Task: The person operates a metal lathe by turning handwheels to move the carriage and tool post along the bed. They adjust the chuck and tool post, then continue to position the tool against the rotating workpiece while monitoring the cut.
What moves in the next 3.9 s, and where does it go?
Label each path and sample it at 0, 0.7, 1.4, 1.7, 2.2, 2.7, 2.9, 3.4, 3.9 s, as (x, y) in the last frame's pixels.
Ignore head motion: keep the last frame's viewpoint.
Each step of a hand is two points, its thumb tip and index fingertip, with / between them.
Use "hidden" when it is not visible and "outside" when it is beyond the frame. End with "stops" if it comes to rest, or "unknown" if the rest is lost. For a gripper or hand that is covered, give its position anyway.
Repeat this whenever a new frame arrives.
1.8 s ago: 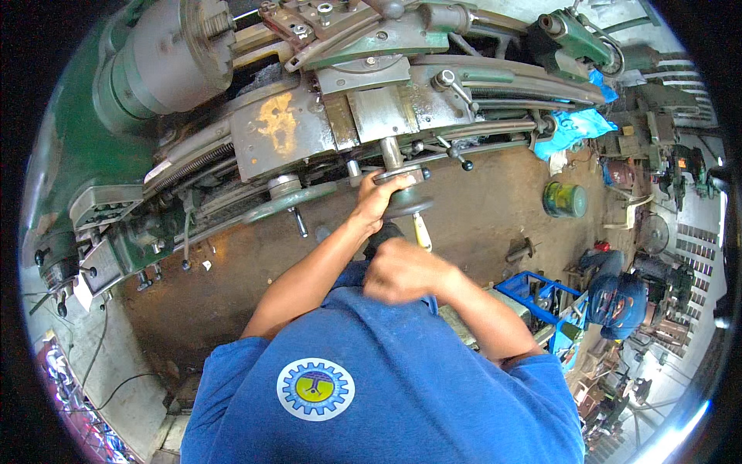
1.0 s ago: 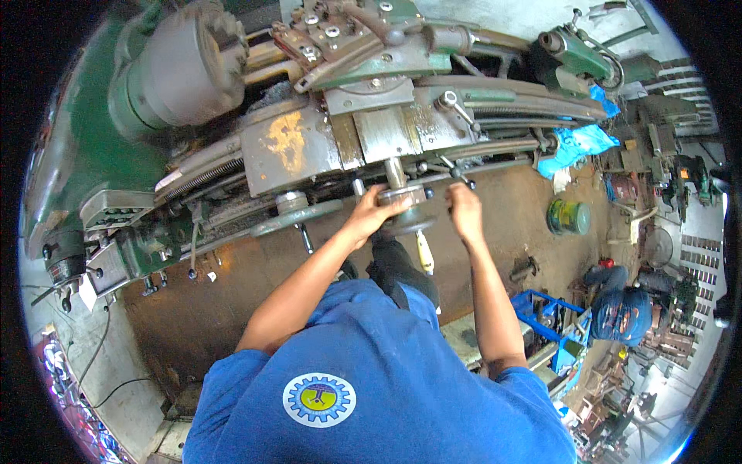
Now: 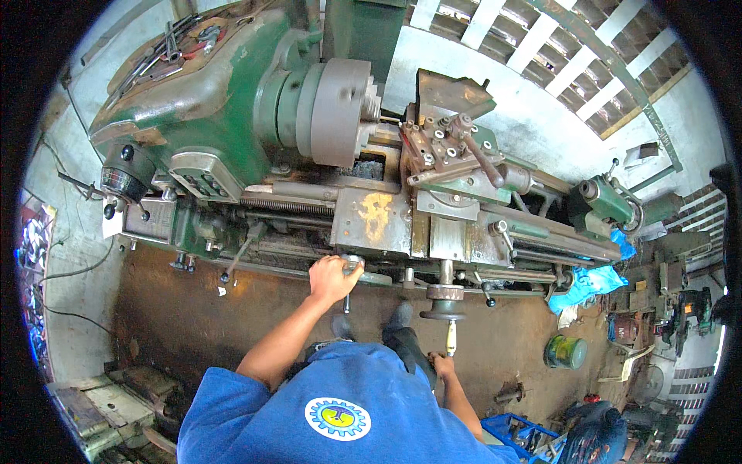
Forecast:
left hand: (362, 265)/(345, 269) (356, 266)/(339, 270) (350, 265)/(335, 270) (348, 266)/(333, 272) (358, 277)/(334, 279) (352, 277)/(334, 280) (350, 279)/(332, 283) (345, 279)/(328, 284) (340, 278)/(326, 280)
right hand: (432, 356)/(431, 357) (427, 353)/(431, 356) (428, 352)/(427, 355) (449, 327)/(444, 328) (450, 294)/(445, 296) (444, 304)/(446, 302) stops

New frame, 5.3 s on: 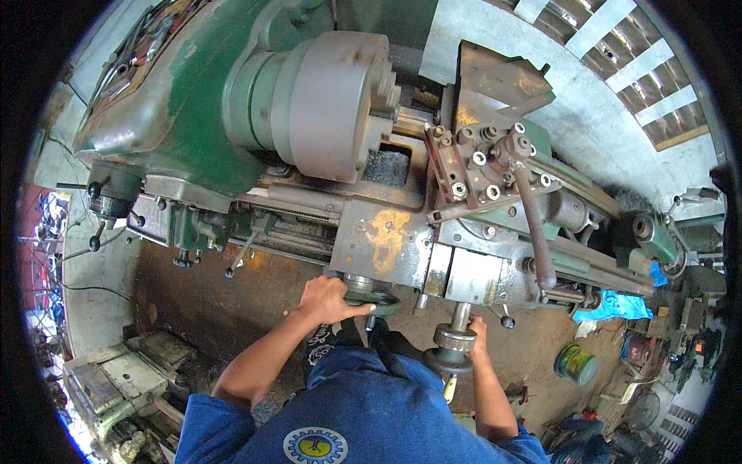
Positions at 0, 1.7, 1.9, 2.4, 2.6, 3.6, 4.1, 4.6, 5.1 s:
left hand: (372, 312)/(334, 301) (354, 311)/(322, 304) (353, 307)/(322, 303) (348, 300)/(322, 297) (345, 300)/(323, 296) (363, 305)/(339, 296) (362, 303)/(333, 297) (357, 298)/(329, 295) (351, 292)/(329, 291)

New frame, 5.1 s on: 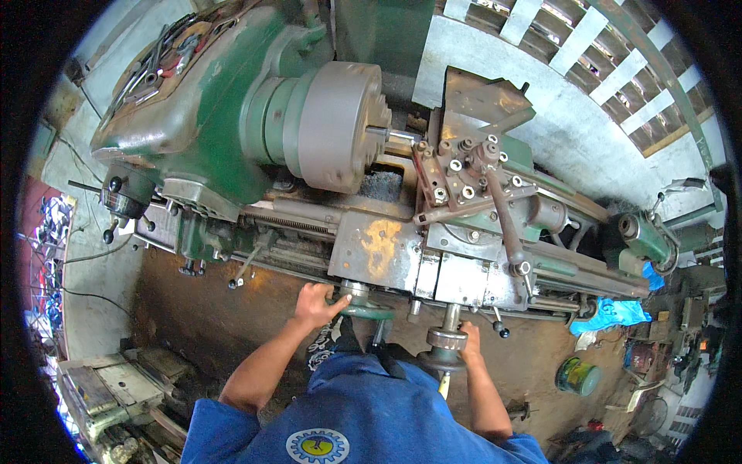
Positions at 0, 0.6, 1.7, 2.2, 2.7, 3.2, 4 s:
left hand: (348, 300)/(328, 300) (378, 305)/(351, 304) (369, 300)/(348, 298) (366, 297)/(346, 297) (360, 294)/(340, 294) (356, 291)/(337, 292) (352, 286)/(337, 288)
right hand: (451, 331)/(458, 329) (446, 322)/(448, 321) (448, 318)/(445, 316) (443, 317)/(449, 313) (444, 316)/(444, 314) (447, 313)/(449, 315) (453, 315)/(451, 301)

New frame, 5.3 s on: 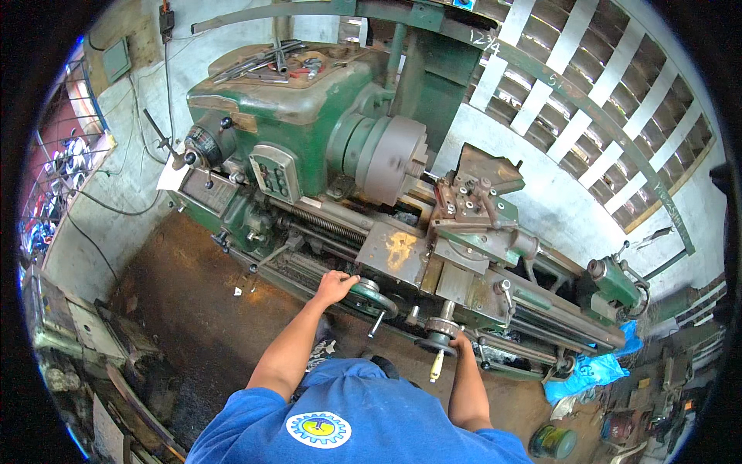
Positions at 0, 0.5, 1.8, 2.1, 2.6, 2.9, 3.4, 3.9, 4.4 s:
large green carriage handwheel: (366, 297) (366, 295) (363, 296) (363, 296) (362, 297) (362, 297) (359, 297) (353, 295) (350, 294)
left hand: (359, 278)/(348, 281) (354, 276)/(346, 280) (343, 275)/(336, 282) (341, 274)/(337, 280) (338, 275)/(337, 279) (337, 275)/(336, 278) (333, 274)/(333, 279) (327, 272)/(327, 276) (323, 269)/(326, 274)
right hand: (443, 343)/(441, 333) (438, 335)/(440, 334) (434, 332)/(433, 334) stops

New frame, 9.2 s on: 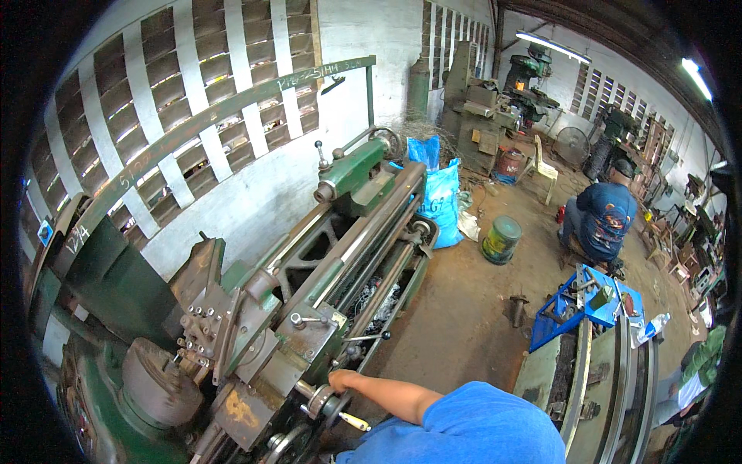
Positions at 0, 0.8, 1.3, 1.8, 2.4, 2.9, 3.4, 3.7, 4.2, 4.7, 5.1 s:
left hand: (260, 458)/(265, 458) (266, 462)/(272, 459) (266, 462)/(272, 457) (267, 461)/(276, 458) (298, 456)/(269, 461) (292, 454)/(270, 460) (285, 437)/(285, 451) (284, 439)/(284, 453) (284, 443)/(284, 457) (279, 449)/(283, 461) (279, 453)/(281, 463)
right hand: (340, 389)/(337, 386) (356, 384)/(351, 378) (352, 381)/(346, 372) (360, 377)/(348, 369) (353, 368)/(355, 367) (353, 376)/(355, 370) (339, 376)/(344, 374) (328, 379)/(340, 377) (335, 391)/(345, 389) stops

